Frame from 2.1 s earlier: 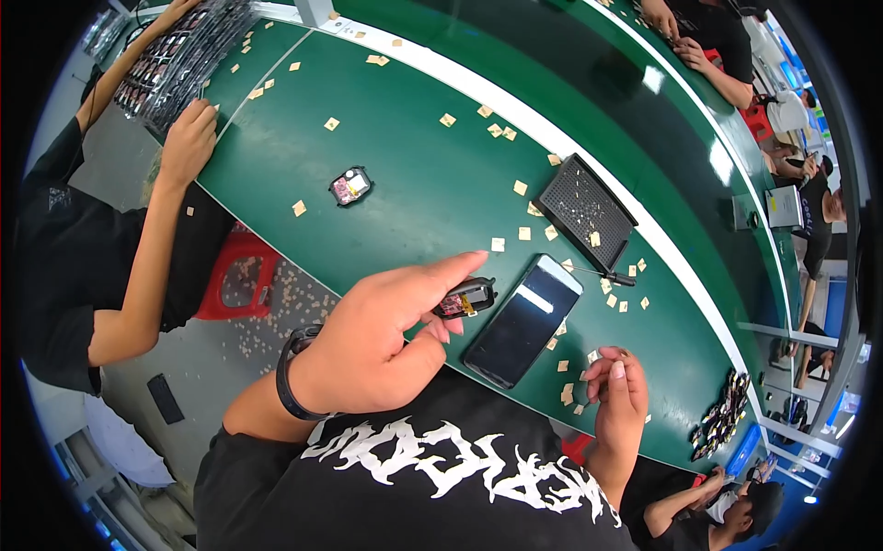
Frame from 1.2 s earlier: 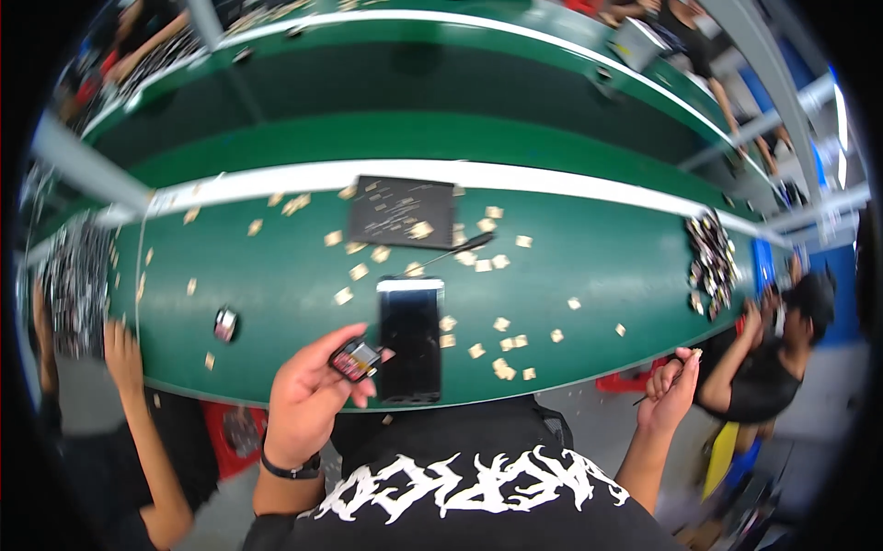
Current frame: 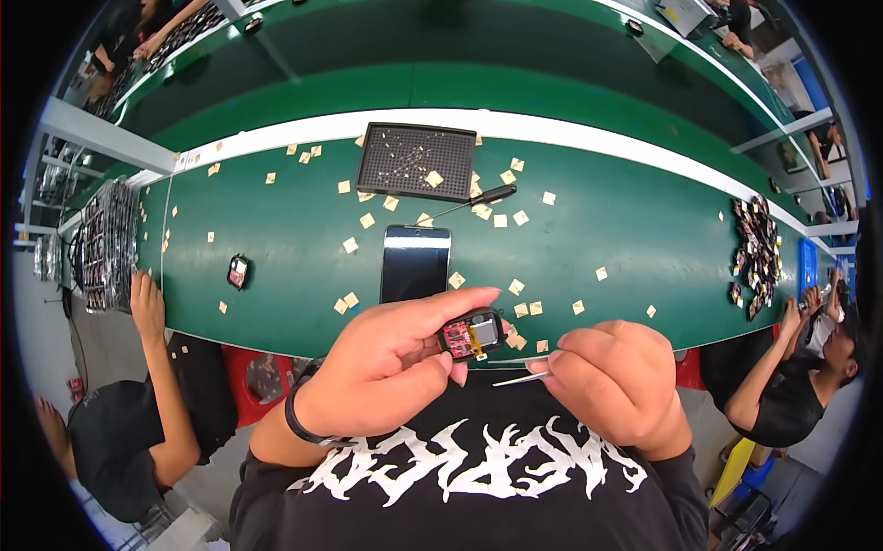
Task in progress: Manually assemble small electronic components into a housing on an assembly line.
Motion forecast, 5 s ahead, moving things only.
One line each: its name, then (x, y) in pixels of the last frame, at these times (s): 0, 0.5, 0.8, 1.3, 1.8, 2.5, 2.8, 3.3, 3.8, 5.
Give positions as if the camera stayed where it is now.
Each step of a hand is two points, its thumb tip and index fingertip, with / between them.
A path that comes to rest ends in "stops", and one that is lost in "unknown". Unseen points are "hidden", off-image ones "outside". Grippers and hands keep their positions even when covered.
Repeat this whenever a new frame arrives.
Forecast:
black watch housing with red circuit board: (472, 335) (488, 347) (484, 350) (477, 344) (472, 349) (472, 353) (472, 356) (472, 357) (472, 361) (474, 370)
metal tweezers: (531, 369) (525, 371) (524, 374) (520, 370) (509, 376) (501, 382) (498, 384) (499, 384) (496, 388) (497, 394)
left hand: (441, 361)/(488, 289) (455, 374)/(506, 300) (458, 378)/(505, 304) (456, 370)/(495, 301) (452, 375)/(487, 311) (452, 375)/(486, 319) (450, 378)/(488, 322) (449, 377)/(488, 322) (450, 380)/(487, 326) (446, 390)/(491, 333)
right hand: (547, 365)/(564, 357) (542, 371)/(555, 361) (535, 374)/(547, 364) (525, 372)/(540, 358) (532, 375)/(538, 365) unknown

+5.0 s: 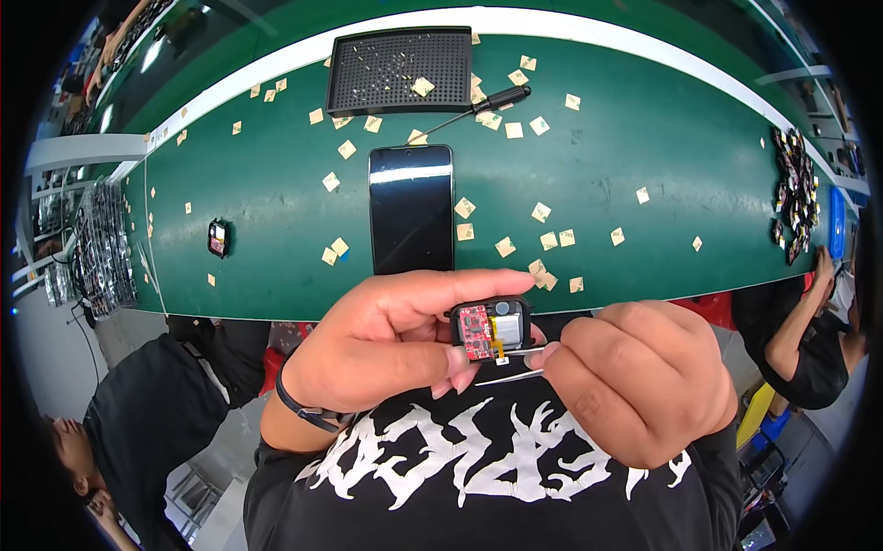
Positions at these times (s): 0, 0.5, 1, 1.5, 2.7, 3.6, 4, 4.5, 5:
black watch housing with red circuit board: (491, 329) (490, 341) (475, 322) (480, 319) (452, 302) (256, 236) hidden hidden hidden
metal tweezers: (521, 364) (517, 375) (530, 357) (519, 358) (558, 337) (664, 217) (618, 186) (540, 145) hidden
left hand: (456, 359)/(511, 278) (457, 373)/(516, 296) (472, 346)/(499, 284) (448, 341)/(490, 267) (445, 318)/(471, 259) (249, 239)/(245, 227) (436, 238)/(429, 164) (544, 193)/(510, 193) (774, 162)/(788, 132)
right hand: (564, 368)/(568, 348) (560, 378)/(557, 360) (570, 367)/(574, 350) (562, 364)/(560, 339) (584, 346)/(591, 327) (668, 233)/(671, 217) (606, 206)/(595, 189) (764, 242)/(782, 242) (765, 232)/(794, 213)

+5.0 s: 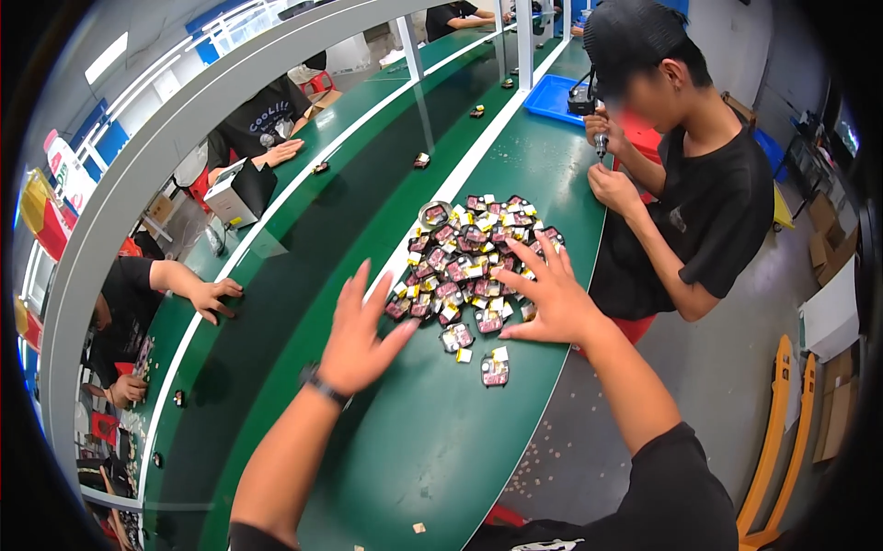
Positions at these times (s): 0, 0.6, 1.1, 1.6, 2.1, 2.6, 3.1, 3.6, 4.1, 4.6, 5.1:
pile of watch housings: (476, 269) (479, 269) (481, 281) (464, 313) (435, 366) (412, 379) (426, 368) (451, 292) (466, 290) (460, 350) (432, 433)
left hand: (409, 332)/(387, 279) (481, 279)/(469, 240) (483, 301)/(475, 267) (459, 343)/(448, 306) (415, 437)/(408, 397) (361, 514)/(353, 477) (366, 446)/(360, 402) (465, 243)/(452, 205) (509, 242)/(497, 205) (495, 297)/(479, 252) (464, 373)/(454, 324)
right hand: (506, 337)/(496, 278) (505, 353)/(486, 280) (508, 368)/(486, 285) (481, 405)/(460, 324) (442, 485)/(412, 423) (392, 545)/(362, 500) (512, 328)/(521, 266) (521, 212)/(513, 183) (515, 241)/(505, 210) (500, 289)/(486, 258) (471, 355)/(464, 329)

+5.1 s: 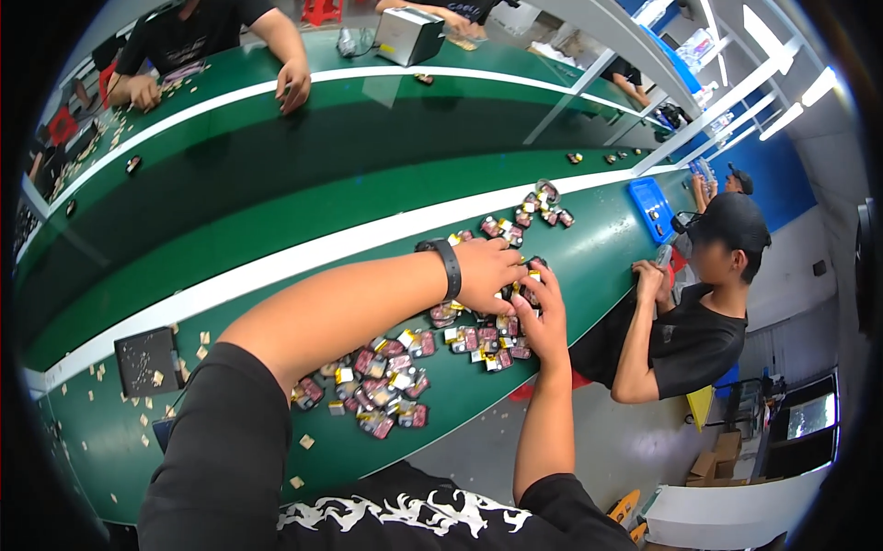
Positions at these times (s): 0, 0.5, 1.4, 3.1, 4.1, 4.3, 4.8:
pile of watch housings: (441, 337) (406, 357) (339, 387) (349, 352) (349, 360) (344, 367) (336, 368)
left hand: (504, 310)/(518, 273) (456, 336)/(480, 289) (369, 366)/(402, 322) (357, 323)/(377, 282) (358, 333)/(380, 292) (360, 335)/(379, 292) (323, 314)/(343, 272)
right hand: (513, 302)/(522, 281) (472, 324)/(480, 300) (389, 360)/(404, 335) (513, 208)/(530, 198) (476, 240)/(476, 214) (455, 259)/(449, 227) (398, 303)/(388, 258)

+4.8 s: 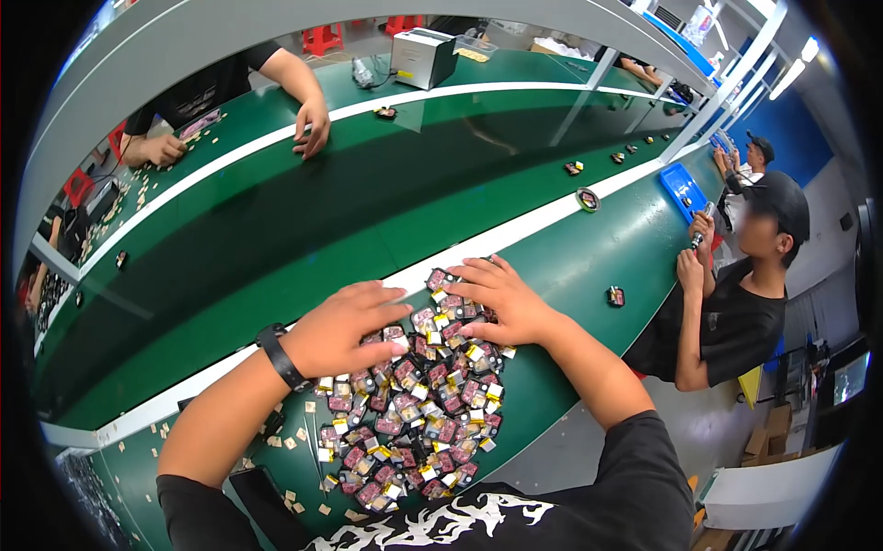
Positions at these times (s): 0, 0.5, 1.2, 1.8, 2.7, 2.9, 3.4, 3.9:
black watch housing with red circuit board: (617, 296) (617, 296) (582, 311) (547, 325) (520, 389) (395, 526) (268, 518) (250, 510)
left hand: (394, 354)/(407, 310) (380, 387)/(384, 322) (339, 465)/(341, 409) (396, 507)/(427, 492) (405, 545)/(389, 510) (388, 547)/(388, 503) (273, 527)/(260, 500) (253, 520)/(238, 494)
right hand: (464, 332)/(449, 289) (438, 359)/(415, 316) (560, 283)/(562, 252) (545, 339)/(541, 323) (512, 417)/(516, 409) (411, 545)/(399, 541) (423, 483)/(422, 442) (318, 469)/(318, 459)

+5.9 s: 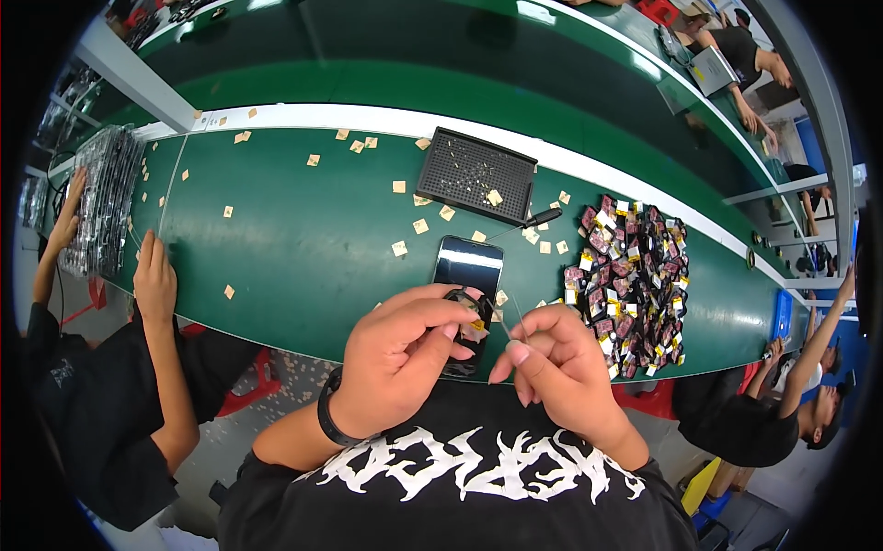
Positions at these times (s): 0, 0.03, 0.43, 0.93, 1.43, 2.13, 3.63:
metal tweezers: (506, 331) (506, 329) (491, 337) (511, 344) (498, 343) (511, 324) (533, 362)
black watch housing with red circuit board: (468, 315) (468, 316) (459, 322) (448, 332) (452, 332) (479, 324) (466, 360)
tan adhesive backing square: hidden hidden hidden (497, 326) (477, 351) (516, 305) hidden
left hand: (445, 325)/(474, 313) (444, 326)/(471, 315) (441, 336)/(462, 337) (435, 338)/(437, 270) (446, 344)/(460, 302) (475, 337)/(491, 305) (451, 377)/(477, 324)
right hand: (519, 350)/(516, 332) (515, 352)/(515, 336) (490, 363)/(504, 349) (504, 363)/(514, 328) (476, 356)/(478, 329) (496, 332)/(501, 334) (514, 379)/(545, 386)

